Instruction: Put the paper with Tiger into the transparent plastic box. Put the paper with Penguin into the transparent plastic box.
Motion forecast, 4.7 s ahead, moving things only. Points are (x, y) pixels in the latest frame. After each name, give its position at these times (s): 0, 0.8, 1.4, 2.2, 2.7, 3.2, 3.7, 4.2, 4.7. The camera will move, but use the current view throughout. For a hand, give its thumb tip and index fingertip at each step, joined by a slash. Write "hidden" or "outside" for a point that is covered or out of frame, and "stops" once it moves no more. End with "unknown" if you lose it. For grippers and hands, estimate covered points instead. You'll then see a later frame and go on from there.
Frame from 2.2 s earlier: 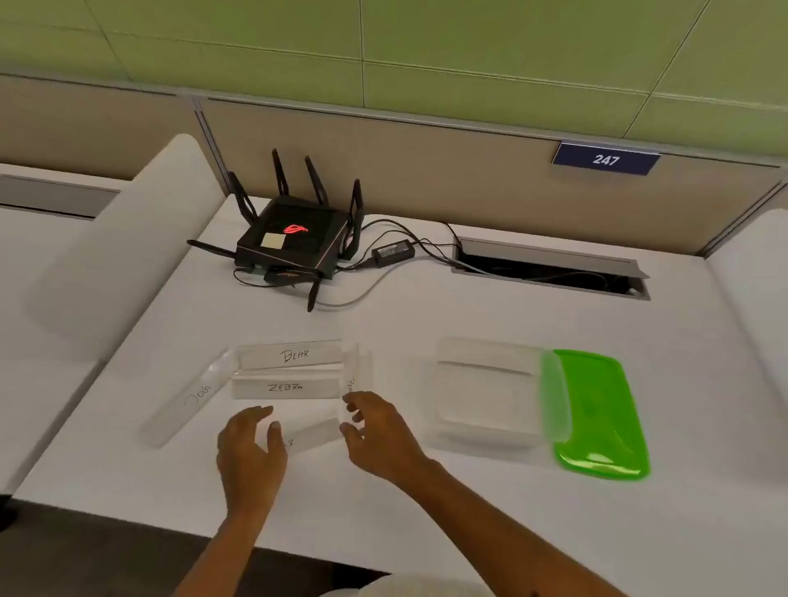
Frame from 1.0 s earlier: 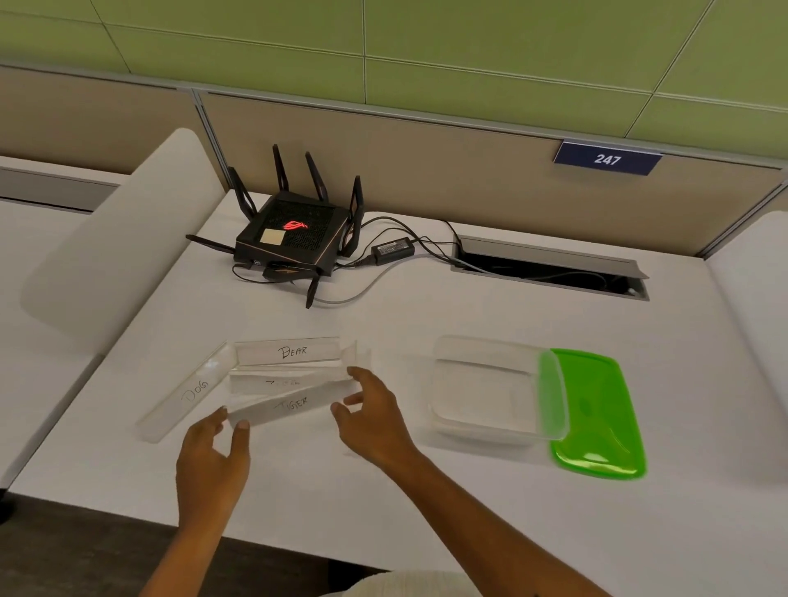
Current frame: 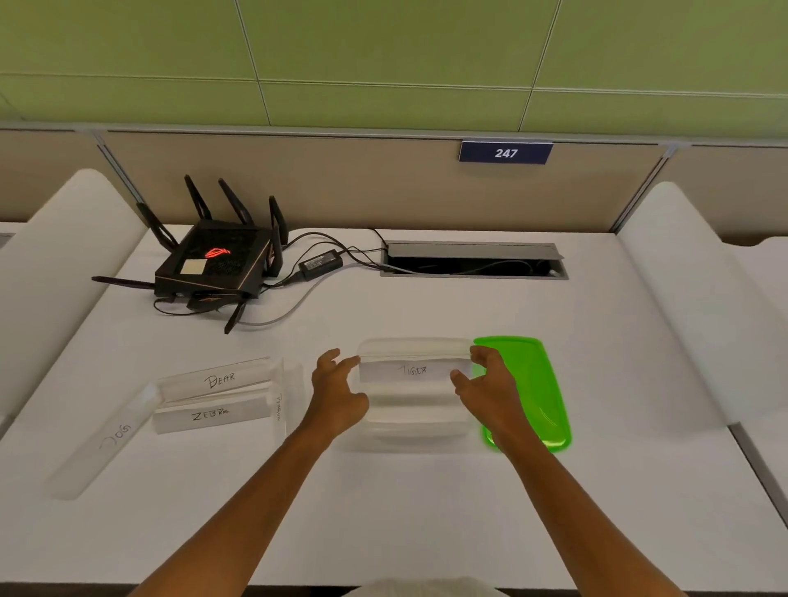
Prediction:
paper label reading Tiger: (415, 368) (413, 378) (413, 379) (410, 385) (403, 383) (414, 381) stops
left hand: (357, 401)/(358, 359) (376, 396)/(364, 371) (384, 390)/(366, 371) (383, 399)/(372, 378) (394, 394)/(376, 374) (272, 367)/(278, 357) (278, 369)/(278, 350) (277, 365)/(282, 354) (283, 359)/(285, 356)
right hand: (452, 373)/(469, 350) (441, 377)/(465, 356) (447, 376)/(467, 357) (419, 399)/(421, 392) (416, 394)/(417, 384) (327, 413)/(325, 414) (267, 485)/(276, 483) (274, 467)/(275, 471) (293, 456)/(290, 456)

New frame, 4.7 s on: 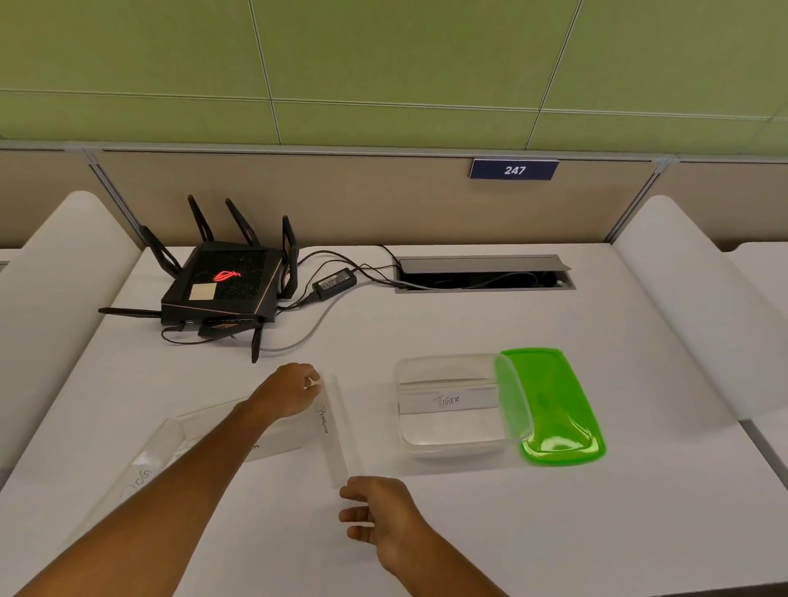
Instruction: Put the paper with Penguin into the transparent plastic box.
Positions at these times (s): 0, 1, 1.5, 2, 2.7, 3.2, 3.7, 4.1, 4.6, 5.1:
paper label reading Penguin: (331, 431) (334, 426) (337, 365) (434, 350) (471, 399) (465, 420) (464, 430) stops
paper label reading Zebra: (271, 442) (271, 442) (271, 442) (271, 442) (271, 442) (271, 442) (271, 442) (271, 442) (271, 442) (242, 449)
left hand: (316, 386)/(315, 382) (326, 378)/(323, 371) (306, 319)/(304, 313) (370, 335)/(369, 325) (422, 405)/(414, 391) (430, 421)/(430, 421) (434, 428)/(433, 432) (439, 420)/(434, 424) (318, 414)/(321, 424) (180, 454)/(159, 454)
right hand: (348, 490)/(343, 490) (348, 475)/(340, 481) (364, 415)/(362, 413) (489, 364)/(489, 355) (522, 393)/(524, 387) (502, 411)/(505, 420) (498, 418)/(502, 423) (502, 414)/(507, 421) (400, 421)/(399, 409) (288, 455)/(303, 435)

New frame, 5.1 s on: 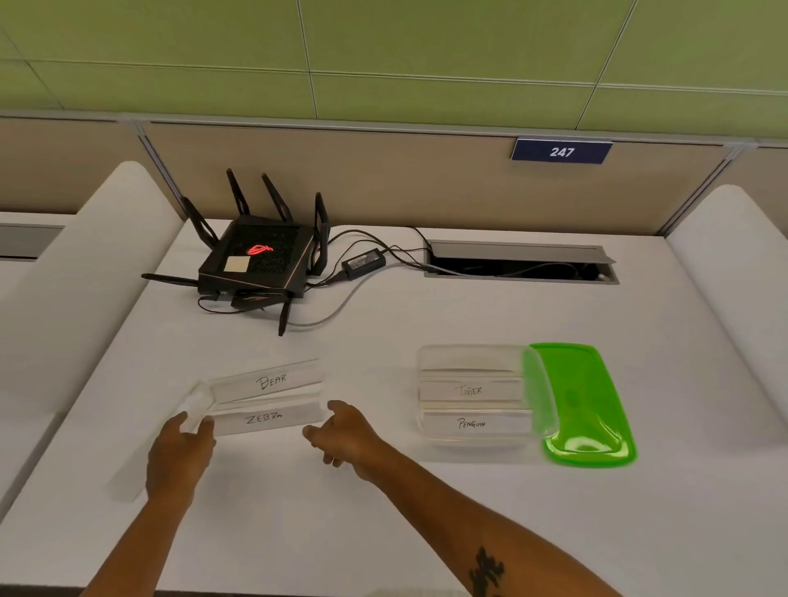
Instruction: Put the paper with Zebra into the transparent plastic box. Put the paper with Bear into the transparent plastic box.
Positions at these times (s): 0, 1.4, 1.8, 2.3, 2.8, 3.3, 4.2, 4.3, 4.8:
paper label reading Zebra: (265, 417) (321, 383) (434, 365) (483, 376) (473, 381) (473, 387) stops
left hand: (209, 416)/(190, 414) (253, 378)/(261, 376) (385, 361)/(383, 349) (443, 381)/(432, 362) (439, 389)/(426, 372) (444, 396)/(446, 394) (331, 373)/(336, 376) (288, 379)/(292, 379) (219, 388)/(205, 381)
right hand: (307, 427)/(323, 409) (369, 389)/(382, 366) (495, 370)/(503, 353) (545, 376)/(548, 368) (526, 379)/(534, 377) (521, 383)/(529, 387) (389, 367)/(391, 347) (353, 377)/(359, 356) (302, 388)/(310, 368)

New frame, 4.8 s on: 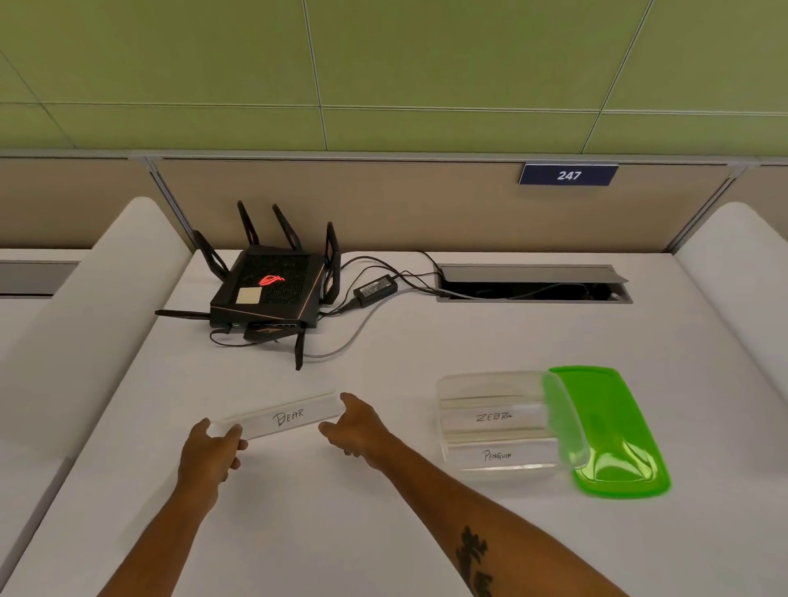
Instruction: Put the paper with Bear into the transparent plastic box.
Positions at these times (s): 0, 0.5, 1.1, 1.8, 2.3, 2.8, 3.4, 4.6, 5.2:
paper label reading Bear: (283, 416) (284, 416) (284, 417) (296, 423) (298, 422) (314, 423) (417, 387) (505, 440) (504, 450)
left hand: (236, 429)/(222, 421) (245, 428)/(223, 408) (251, 436)/(226, 414) (257, 445)/(231, 430) (259, 445)/(239, 432) (275, 438)/(255, 424) (378, 408)/(354, 379) (484, 455)/(463, 427) (478, 465)/(473, 455)
right hand: (323, 425)/(329, 403) (313, 417)/(330, 393) (318, 420)/(336, 397) (328, 421)/(346, 398) (330, 419)/(347, 396) (349, 420)/(370, 394) (473, 392)/(482, 367) (567, 441)/(573, 420) (562, 445)/(569, 446)

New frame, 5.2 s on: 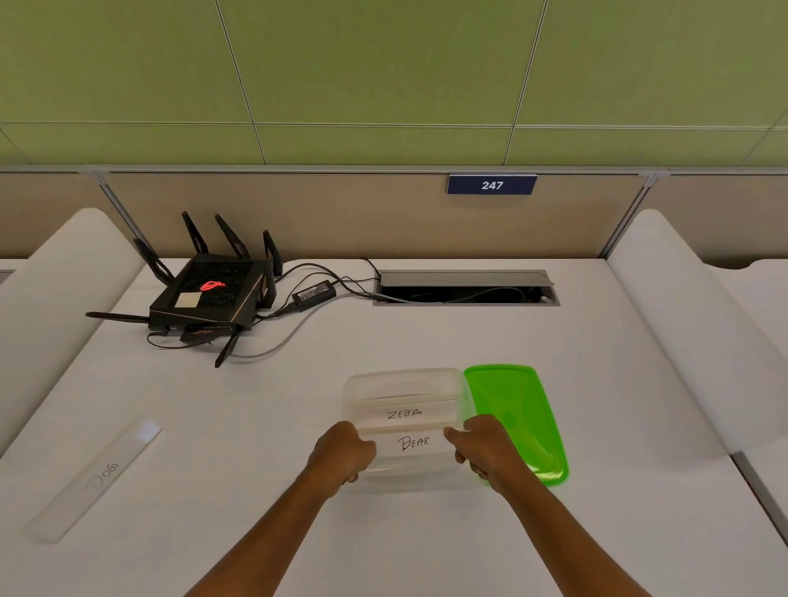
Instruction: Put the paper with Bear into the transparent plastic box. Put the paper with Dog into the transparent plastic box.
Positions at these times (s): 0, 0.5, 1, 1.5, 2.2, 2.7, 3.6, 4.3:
paper label reading Dog: (95, 479) (95, 479) (95, 479) (95, 479) (95, 480) (91, 478) (238, 420) (406, 406)
left hand: (365, 452)/(368, 444) (327, 418)/(329, 419) (142, 484)/(148, 483) (17, 537)/outside (29, 529)/(20, 527) (30, 518)/(21, 520) (180, 446)/(175, 433) (361, 420)/(344, 399)
right hand: (451, 433)/(462, 435) (422, 409)/(425, 402) (251, 443)/(254, 428) (147, 453)/(175, 423) (104, 452)/(144, 409) (98, 451)/(137, 408) (259, 418)/(291, 372) (432, 411)/(457, 379)

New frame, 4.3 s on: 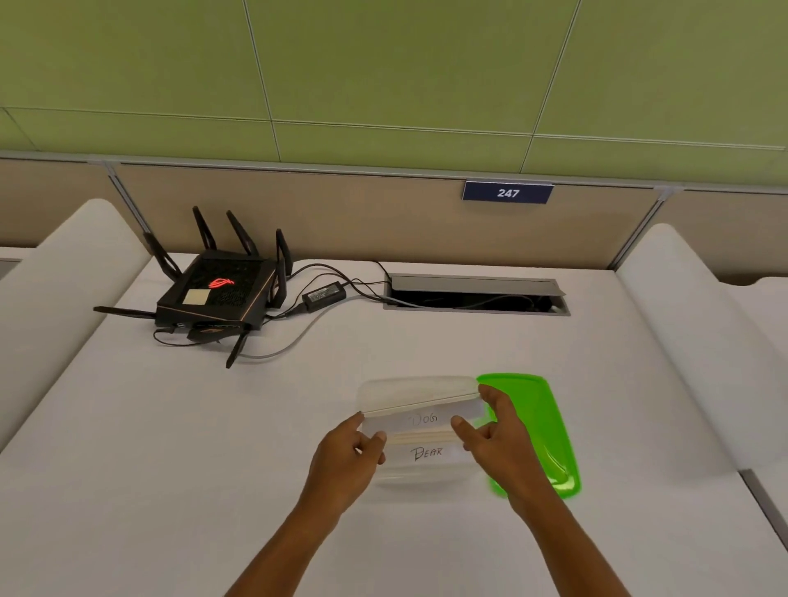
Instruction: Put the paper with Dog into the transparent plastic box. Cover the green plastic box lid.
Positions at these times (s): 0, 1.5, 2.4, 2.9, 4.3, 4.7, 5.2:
paper label reading Dog: (422, 415) (418, 452) hidden hidden hidden hidden hidden
green plastic lid: (532, 431) (532, 431) (524, 433) (531, 421) (439, 411) (426, 433) (423, 427)
left hand: (381, 428)/(361, 406) (390, 444)/(370, 435) (453, 475)/(441, 436) (455, 486)/(436, 444) (390, 412)/(373, 387) (374, 430)/(359, 410) (373, 424)/(359, 400)
right hand: (453, 421)/(477, 389) (449, 446)/(475, 414) (501, 503)/(508, 479) (522, 480)/(525, 483) (508, 380)/(508, 376) (481, 398)/(483, 385) (476, 396)/(482, 385)

